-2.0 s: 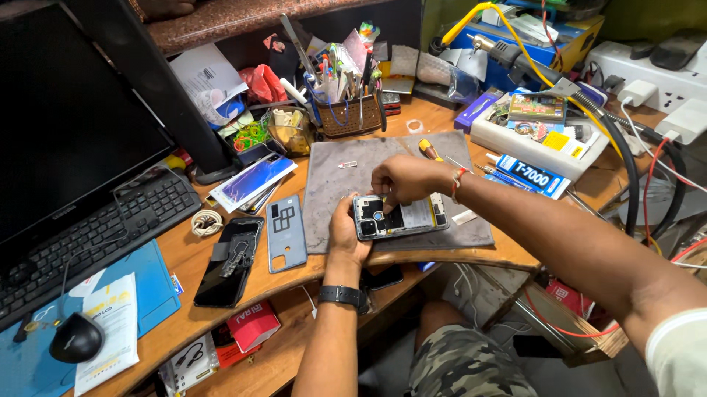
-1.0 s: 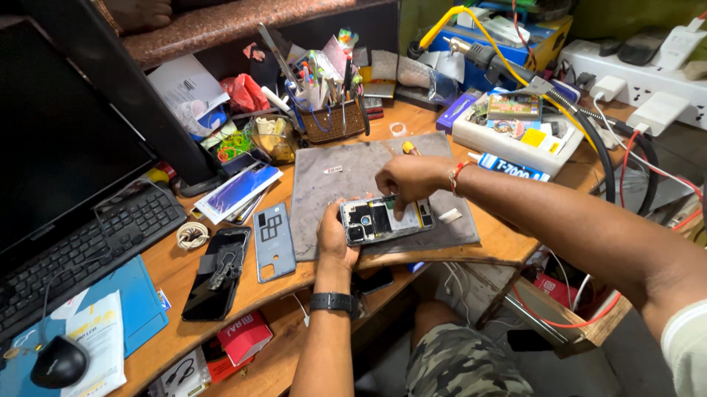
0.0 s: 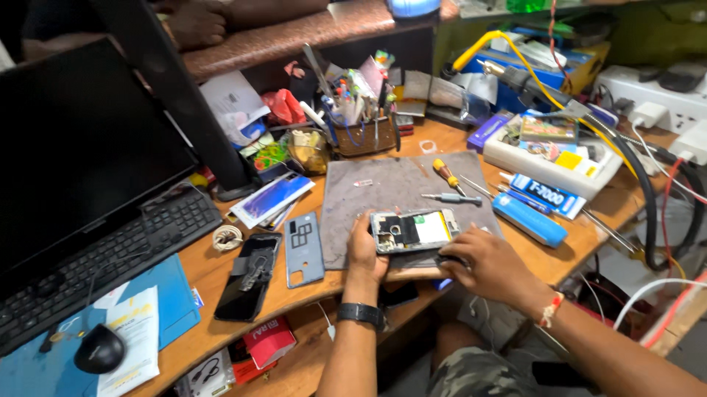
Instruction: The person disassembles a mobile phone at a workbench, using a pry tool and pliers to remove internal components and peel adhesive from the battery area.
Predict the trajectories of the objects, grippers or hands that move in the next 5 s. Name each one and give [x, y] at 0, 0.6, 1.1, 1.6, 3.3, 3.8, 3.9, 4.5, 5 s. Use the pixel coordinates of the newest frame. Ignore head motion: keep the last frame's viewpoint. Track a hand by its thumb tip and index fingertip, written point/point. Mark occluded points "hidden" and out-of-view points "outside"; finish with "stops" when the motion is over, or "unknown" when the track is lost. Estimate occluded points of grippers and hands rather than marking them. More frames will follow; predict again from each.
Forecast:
opened smartphone body with battery: [413, 232] [415, 231] [428, 212] [427, 195] [550, 220] [487, 209] [436, 202] [422, 203] [426, 203]
phone midframe with black shield: [404, 232] [405, 231] [423, 208] [426, 190] hidden hidden hidden [426, 194] [432, 191]
left hand: [368, 213]/[378, 212] [368, 214]/[382, 213] [380, 187]/[386, 179] [439, 198]/[388, 163] [582, 240]/[558, 222] [523, 227]/[499, 211] [473, 217]/[448, 203] [447, 208]/[419, 192] [452, 212]/[429, 193]
right hand: [447, 267]/[443, 255] [441, 239]/[431, 222] [449, 233]/[444, 222] [452, 214]/[448, 199] [593, 265]/[590, 255] [530, 251]/[533, 240] [484, 240]/[481, 228] [468, 236]/[461, 229] [467, 241]/[455, 232]

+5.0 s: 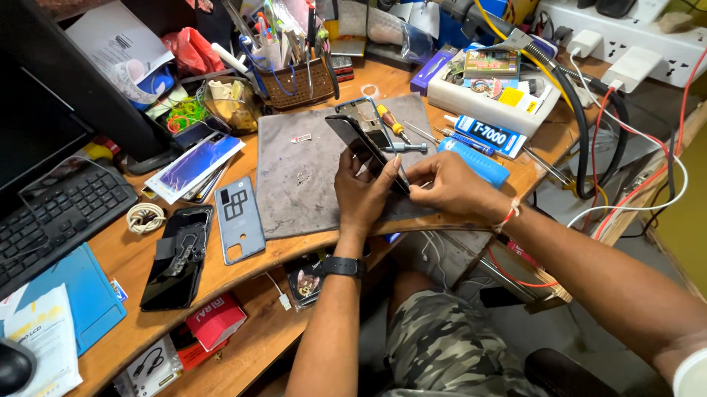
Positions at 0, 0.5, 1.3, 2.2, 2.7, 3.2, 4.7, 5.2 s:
opened smartphone body with battery: [367, 152] [367, 152] [342, 161] [336, 156] [337, 159] [343, 160] [358, 155] [366, 150]
phone midframe with black shield: [372, 138] [374, 135] [337, 154] [330, 149] [331, 151] [337, 152] [359, 151] [369, 144]
small silver metal nippers: hidden hidden hidden hidden [406, 175] [426, 170] [426, 182] [426, 182]
left hand: [394, 160]/[369, 140] [396, 163]/[372, 142] [333, 151]/[359, 147] [296, 153]/[344, 133] [301, 155]/[342, 131] [302, 158]/[349, 133] [376, 158]/[325, 132] [396, 164]/[327, 128]
right hand: [413, 189]/[400, 180] [409, 190]/[402, 181] [347, 66]/[351, 60] [305, 39]/[307, 45] [414, 186]/[417, 191] [433, 186]/[440, 179] [404, 191]/[392, 179] [396, 158]/[388, 151]

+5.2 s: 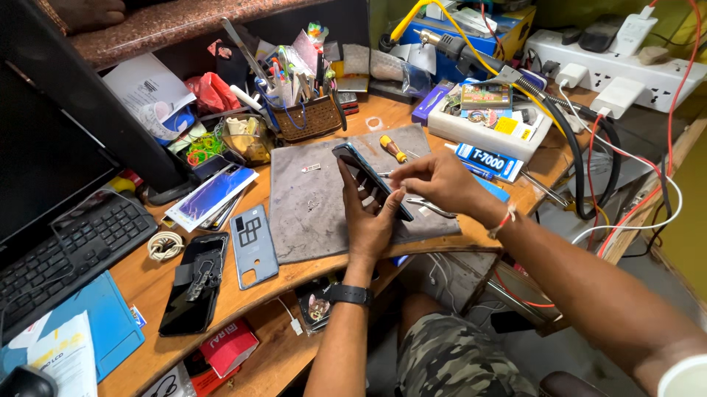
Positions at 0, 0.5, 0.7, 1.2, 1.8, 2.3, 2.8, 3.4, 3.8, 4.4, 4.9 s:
phone midframe with black shield: [376, 176] [382, 171] [383, 171] [378, 173] [380, 167] [380, 168] [384, 170] [391, 164] [392, 165] [369, 168] [370, 173]
left hand: [401, 194]/[336, 162] [408, 205]/[342, 162] [405, 209]/[347, 161] [405, 201]/[345, 162] [406, 199]/[342, 162] [403, 198]/[342, 162] [406, 202]/[345, 160] [413, 207]/[350, 159] [411, 207]/[348, 159] [388, 199]/[344, 162] [385, 207]/[370, 167]
right hand: [401, 189]/[393, 182] [403, 197]/[389, 185] [405, 203]/[386, 194] [411, 210]/[400, 203] [405, 207]/[404, 204] [415, 215]/[406, 201] [418, 219]/[405, 210] [413, 220]/[409, 214] [410, 220]/[408, 214] [438, 151]/[428, 128] [390, 226]/[382, 185]

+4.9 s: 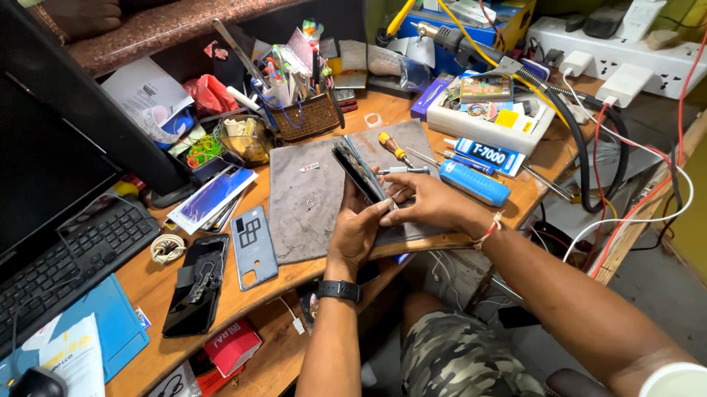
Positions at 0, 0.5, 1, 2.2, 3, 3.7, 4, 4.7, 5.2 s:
opened smartphone body with battery: [362, 176] [356, 178] [353, 187] [366, 188] [380, 182] [387, 186] [389, 187] [392, 184] [375, 197]
phone midframe with black shield: [367, 171] [355, 172] [353, 180] [370, 186] [383, 176] [393, 182] [397, 183] [389, 171] [405, 189]
small silver metal nippers: hidden hidden hidden [421, 205] [428, 203] [436, 212] [436, 213] [423, 203] [433, 196]
left hand: [383, 205]/[367, 165] [323, 179]/[356, 164] [308, 184]/[355, 168] [344, 164]/[351, 171] [372, 156]/[336, 163] [385, 164]/[345, 155] [387, 167]/[347, 154] [393, 171]/[352, 146] [357, 168]/[380, 175]
right hand: [388, 225]/[380, 183] [371, 229]/[382, 181] [392, 219]/[384, 190] [409, 212]/[392, 196] [409, 200]/[399, 181] [420, 210]/[410, 192] [421, 211]/[409, 194] [425, 203]/[415, 193] [423, 205]/[422, 173]

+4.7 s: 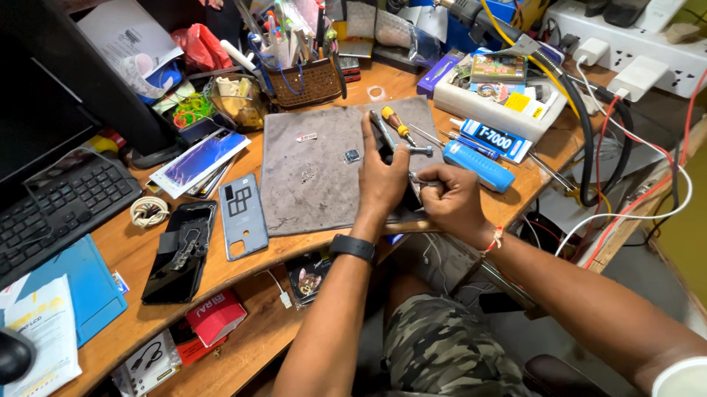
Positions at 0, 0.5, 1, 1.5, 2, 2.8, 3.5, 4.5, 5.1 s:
opened smartphone body with battery: [395, 160] [375, 172] [373, 171] [369, 172] [364, 172] [353, 171] [348, 187] [335, 182] [334, 185]
phone midframe with black shield: [393, 146] [409, 165] [410, 164] [440, 123] [446, 139] stops
orange-handled cutting pliers: hidden hidden hidden hidden hidden hidden [439, 251] [422, 240] [421, 241]
left hand: [398, 146]/[356, 116] [360, 140]/[381, 150] [342, 142]/[383, 156] [339, 144]/[382, 155] [333, 147]/[377, 154] [321, 155]/[366, 155] [318, 186]/[327, 143] [309, 186]/[315, 135] [303, 189]/[314, 138]
right hand: [428, 182]/[418, 171] [427, 184]/[429, 150] [415, 203]/[435, 155] [447, 159]/[466, 115] [407, 104]/[409, 92] [360, 33]/[360, 33] [423, 271]/[438, 229] [405, 263]/[424, 241] [406, 264]/[424, 241]

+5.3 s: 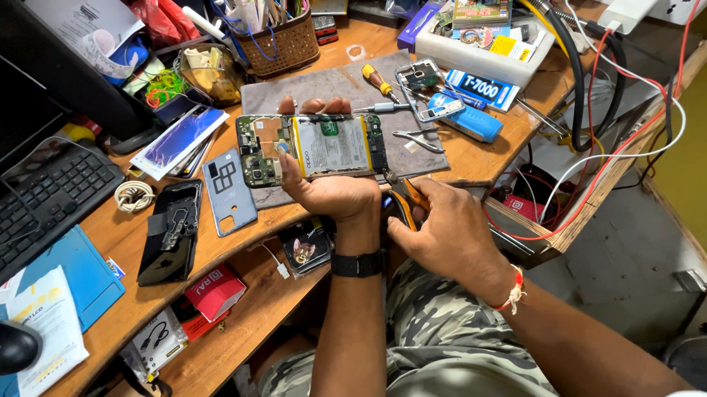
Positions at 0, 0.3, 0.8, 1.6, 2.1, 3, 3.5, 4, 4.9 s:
opened smartphone body with battery: [313, 148] [310, 153] [313, 156] [317, 164] [322, 168] [316, 175] [316, 177] [297, 179] [308, 180]
orange-handled cutting pliers: [405, 198] [403, 202] [401, 205] [404, 211] [403, 205] [401, 213] [399, 211] [391, 191] [380, 161]
left hand: [279, 154]/[287, 100] [279, 161]/[284, 107] [283, 162]/[285, 110] [295, 169]/[295, 118] [305, 174]/[303, 120] [302, 184]/[297, 127] [308, 185]/[298, 131] [256, 184]/[271, 146] [269, 178]/[293, 146]
right hand: [390, 221]/[410, 201] [389, 224]/[411, 210] [387, 226]/[411, 221] [393, 231]/[417, 226] [396, 228]/[407, 227] [394, 237]/[414, 232] [397, 237]/[409, 242] [387, 159]/[384, 131] [422, 146]/[437, 138]

